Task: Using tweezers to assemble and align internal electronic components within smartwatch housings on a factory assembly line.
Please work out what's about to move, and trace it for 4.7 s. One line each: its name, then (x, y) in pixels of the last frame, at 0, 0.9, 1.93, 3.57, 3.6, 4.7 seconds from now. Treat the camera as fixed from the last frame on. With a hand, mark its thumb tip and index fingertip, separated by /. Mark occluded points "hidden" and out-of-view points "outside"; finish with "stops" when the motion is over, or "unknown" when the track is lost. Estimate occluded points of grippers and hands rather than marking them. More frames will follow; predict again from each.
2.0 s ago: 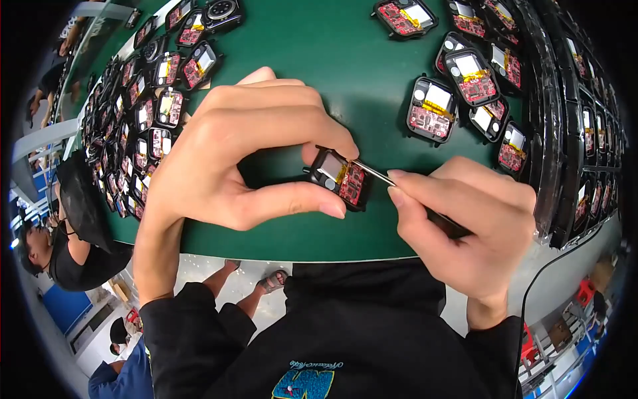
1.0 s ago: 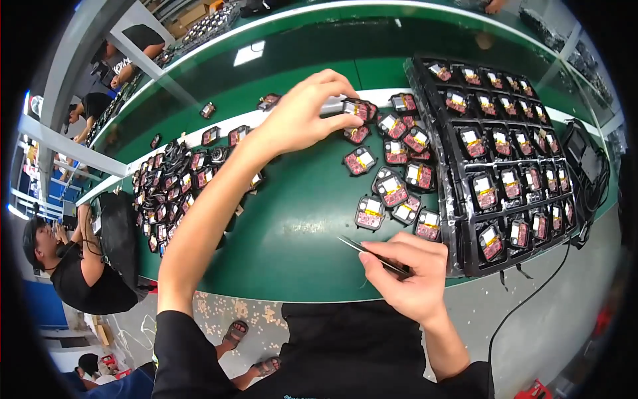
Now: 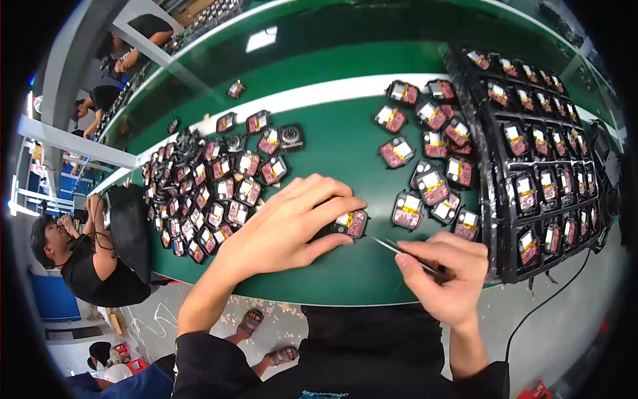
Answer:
metal tweezers: (409, 257) (398, 252) (395, 256) (401, 261) (401, 263) (406, 256)
open smartwatch housing: (348, 222) (354, 244) (349, 248) (354, 245) (355, 244) (429, 112)
left hand: (341, 247)/(359, 205) (346, 275)/(360, 222) (340, 283)/(348, 227) (343, 268)/(354, 225) (344, 265)/(354, 224) (321, 74)/(316, 52)
right hand: (402, 257)/(404, 244) (393, 253)/(392, 242) (394, 255)/(388, 243) (394, 260)/(396, 250) (393, 260)/(395, 250) (395, 256)/(397, 243)

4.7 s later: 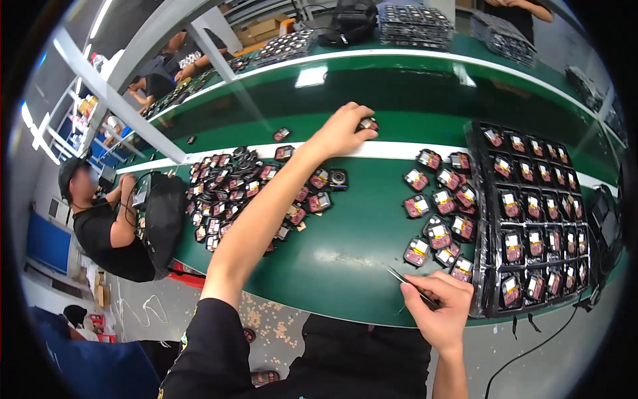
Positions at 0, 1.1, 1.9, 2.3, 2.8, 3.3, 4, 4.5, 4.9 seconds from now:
open smartwatch housing: (368, 125) (377, 271) (376, 269) (372, 273) (371, 275) (375, 271) (427, 199) stops
open smartwatch housing: hidden hidden hidden hidden hidden hidden (352, 133) (381, 159) (369, 234)
left hand: (373, 133)/(372, 114) (362, 291)/(382, 255) (361, 291)/(376, 253) (355, 296)/(372, 257) (358, 297)/(371, 261) (362, 288)/(380, 256) (418, 200)/(430, 168) (376, 169)/(385, 154) (362, 264)/(379, 224)

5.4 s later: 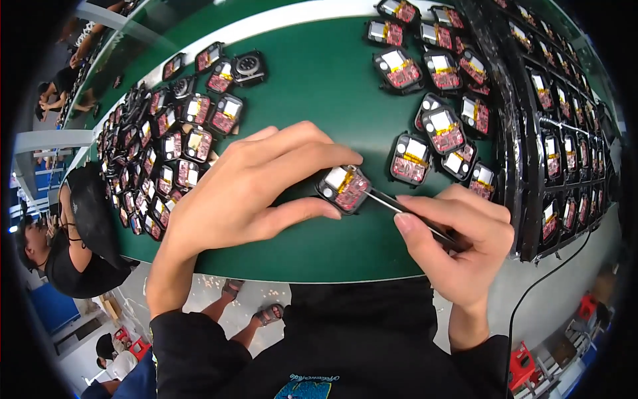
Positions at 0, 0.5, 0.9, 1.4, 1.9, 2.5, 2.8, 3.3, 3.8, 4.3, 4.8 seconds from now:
metal tweezers: (409, 214) (401, 212) (397, 210) (401, 213) (400, 215) (399, 216) (399, 217) (395, 219) (407, 219) stops
open smartwatch housing: (344, 188) (346, 202) (345, 197) (339, 203) (338, 205) (339, 206) (339, 207) (338, 206) (346, 203) (424, 20) (437, 29)
left hand: (329, 219)/(347, 163) (329, 241)/(345, 173) (331, 236)/(338, 170) (320, 244)/(336, 176) (317, 245)/(336, 178) (319, 246)/(335, 182) (326, 244)/(338, 183) (323, 241)/(337, 183) (333, 226)/(350, 180) (424, 44)/(420, 11) (177, 37)/(158, 34)
right hand: (404, 216)/(407, 199) (397, 213)/(396, 199) (395, 211)/(394, 190) (397, 214)/(393, 201) (396, 216)/(390, 202) (395, 217)/(390, 203) (394, 218)/(388, 204) (392, 219)/(388, 205) (399, 218)/(402, 204) (398, 217)/(399, 201) (395, 214)/(397, 200)

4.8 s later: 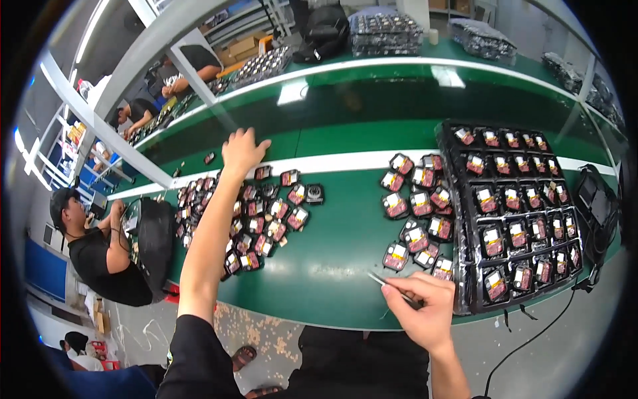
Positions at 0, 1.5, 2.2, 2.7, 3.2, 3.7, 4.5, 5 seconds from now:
open smartwatch housing: hidden (354, 280) (356, 279) (352, 281) (350, 283) (350, 283) (381, 214) (418, 202)
left hand: (265, 144)/(251, 135) (342, 297)/(359, 265) (346, 301)/(357, 265) (340, 302)/(352, 266) (338, 305)/(351, 269) (340, 304)/(349, 272) (376, 233)/(382, 201) (355, 173)/(357, 153)

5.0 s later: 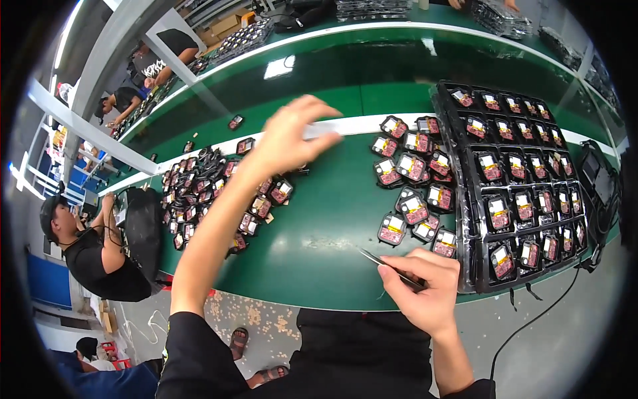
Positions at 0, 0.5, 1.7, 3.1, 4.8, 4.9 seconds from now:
open smartwatch housing: hidden hidden (347, 260) (341, 263) (393, 136) (394, 134)
left hand: (335, 138)/(335, 116) (270, 124)/(269, 109) (337, 282)/(353, 241) (328, 287)/(343, 245) (397, 152)/(402, 125) (398, 149)/(402, 122)

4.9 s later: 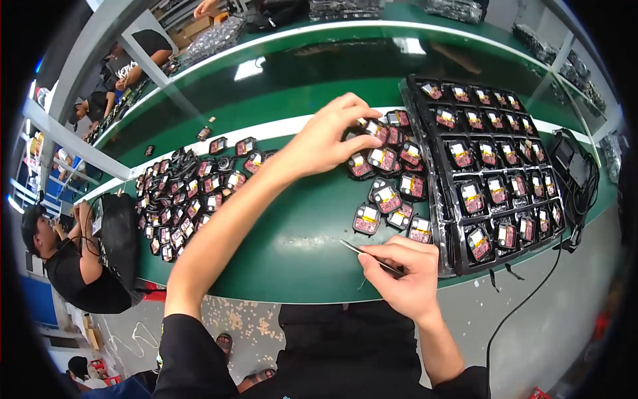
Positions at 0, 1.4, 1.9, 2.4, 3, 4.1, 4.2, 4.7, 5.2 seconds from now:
open smartwatch housing: (375, 130) (386, 139) stops
open smartwatch housing: hidden (320, 227) (327, 247) (328, 247) (326, 248) (323, 252) (323, 253) (327, 248) (326, 233)
left hand: (378, 144)/(382, 118) (310, 254)/(322, 213) (315, 267)/(328, 229) (316, 270)/(327, 230) (312, 270)/(325, 231) (310, 272)/(321, 238) (309, 272)/(320, 239) (313, 268)/(327, 232) (327, 250)/(329, 219)

